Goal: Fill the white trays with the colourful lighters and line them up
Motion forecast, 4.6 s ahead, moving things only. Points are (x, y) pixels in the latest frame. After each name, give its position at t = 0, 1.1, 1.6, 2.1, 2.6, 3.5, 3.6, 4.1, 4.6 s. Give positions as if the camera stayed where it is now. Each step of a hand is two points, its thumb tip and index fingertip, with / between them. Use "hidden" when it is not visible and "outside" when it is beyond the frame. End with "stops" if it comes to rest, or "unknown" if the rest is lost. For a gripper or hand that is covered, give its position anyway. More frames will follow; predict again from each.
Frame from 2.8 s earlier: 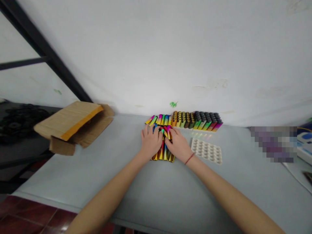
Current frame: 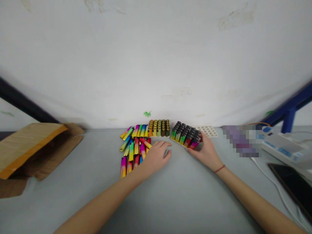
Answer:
white plastic tray: (207, 131) (194, 131) (188, 131) (181, 131) stops
white plastic tray: (185, 138) (189, 168) (188, 167) (188, 168) (187, 165) stops
bunch of colourful lighters: hidden hidden hidden (173, 163) (173, 161) (162, 150) (152, 140) (140, 129) (141, 129)
left hand: (169, 151)/(173, 147) (179, 181)/(178, 153) (178, 180)/(176, 150) (175, 175)/(175, 152) (178, 168)/(177, 151) (171, 155)/(165, 147) (158, 141)/(153, 138) (145, 128)/(142, 128) (143, 127)/(137, 127)
right hand: (187, 147)/(195, 132) (202, 138)/(198, 134) unknown

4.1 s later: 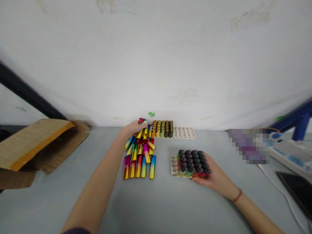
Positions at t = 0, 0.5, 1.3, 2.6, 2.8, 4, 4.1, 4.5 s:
bunch of colourful lighters: hidden hidden hidden (180, 161) (179, 160) (153, 136) (138, 128) (139, 128)
left hand: (149, 128)/(146, 128) (147, 126)/(141, 126) (145, 129)/(140, 129) (182, 171)/(183, 152) (183, 169)/(183, 150) (159, 133)/(154, 133) (149, 127)/(144, 129) (146, 128)/(140, 128)

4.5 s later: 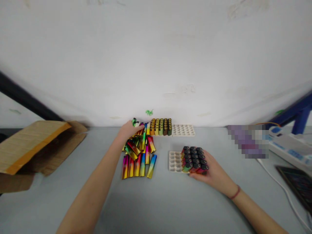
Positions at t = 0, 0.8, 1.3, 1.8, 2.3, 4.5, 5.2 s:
left hand: (144, 126)/(138, 127) (135, 127)/(134, 123) (135, 129)/(134, 122) (138, 131)/(139, 124) (138, 132)/(139, 125) unknown

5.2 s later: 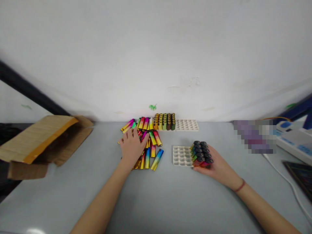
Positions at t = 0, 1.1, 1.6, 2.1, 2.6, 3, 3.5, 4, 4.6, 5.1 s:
white plastic tray: (191, 157) (193, 159) (192, 159) (192, 161) (190, 156) (190, 156) (191, 156) (190, 156) (185, 153) (184, 153)
bunch of colourful lighters: (198, 153) (196, 153) (196, 151) (192, 150) (142, 123) (146, 120) (144, 121) stops
left hand: (145, 134)/(136, 128) (205, 172)/(200, 145) (201, 163)/(200, 146) (201, 158)/(196, 146) (150, 121)/(147, 122) (149, 120)/(144, 119) (148, 119)/(139, 114) (163, 125)/(157, 115) (209, 158)/(207, 145) (207, 159)/(204, 142)
right hand: (193, 166)/(194, 148) (193, 165)/(194, 148) (193, 166)/(195, 149) (193, 166)/(195, 148) (193, 167)/(195, 147) (194, 166)/(195, 148) (194, 167)/(195, 146) (195, 167)/(195, 147) (195, 164)/(200, 141) (196, 165)/(200, 140)

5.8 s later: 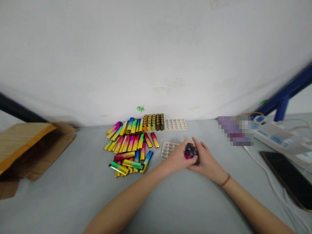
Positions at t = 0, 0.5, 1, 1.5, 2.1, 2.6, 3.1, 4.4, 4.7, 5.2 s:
white plastic tray: (174, 152) (173, 152) (179, 154) (177, 154) (177, 153) (177, 154) (177, 154) (199, 133) (198, 127) (195, 124)
bunch of colourful lighters: (191, 151) (189, 148) (157, 148) (116, 137) (125, 140) (125, 142) (125, 142) (124, 147) (124, 147) hidden
left hand: (197, 158)/(195, 148) (199, 156)/(192, 145) (171, 152)/(164, 142) (130, 136)/(120, 131) (136, 140)/(125, 133) (134, 139)/(123, 131) (134, 139)/(120, 130) (176, 180)/(177, 174) (176, 179)/(177, 173) (174, 174)/(176, 165)
right hand: (185, 163)/(191, 136) (185, 163)/(189, 138) (187, 162)/(190, 138) (187, 163)/(191, 139) (187, 162)/(191, 139) (187, 163)/(191, 138) (187, 163)/(191, 139) (207, 141)/(203, 135) (206, 133)/(201, 129) (201, 130)/(201, 124)

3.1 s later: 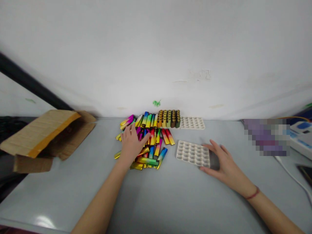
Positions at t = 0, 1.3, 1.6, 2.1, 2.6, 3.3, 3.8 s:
white plastic tray: (193, 154) (219, 134) (217, 128) (214, 124) (218, 127) stops
left hand: (148, 133)/(135, 123) (189, 180)/(191, 174) (189, 179)/(191, 173) (187, 174)/(190, 165) (187, 168)/(188, 154) stops
right hand: (202, 164)/(208, 140) (226, 143)/(222, 137) (225, 135)/(219, 129) (220, 131)/(220, 124) (194, 152)/(196, 140) (195, 152)/(196, 140) (201, 144)/(203, 134)

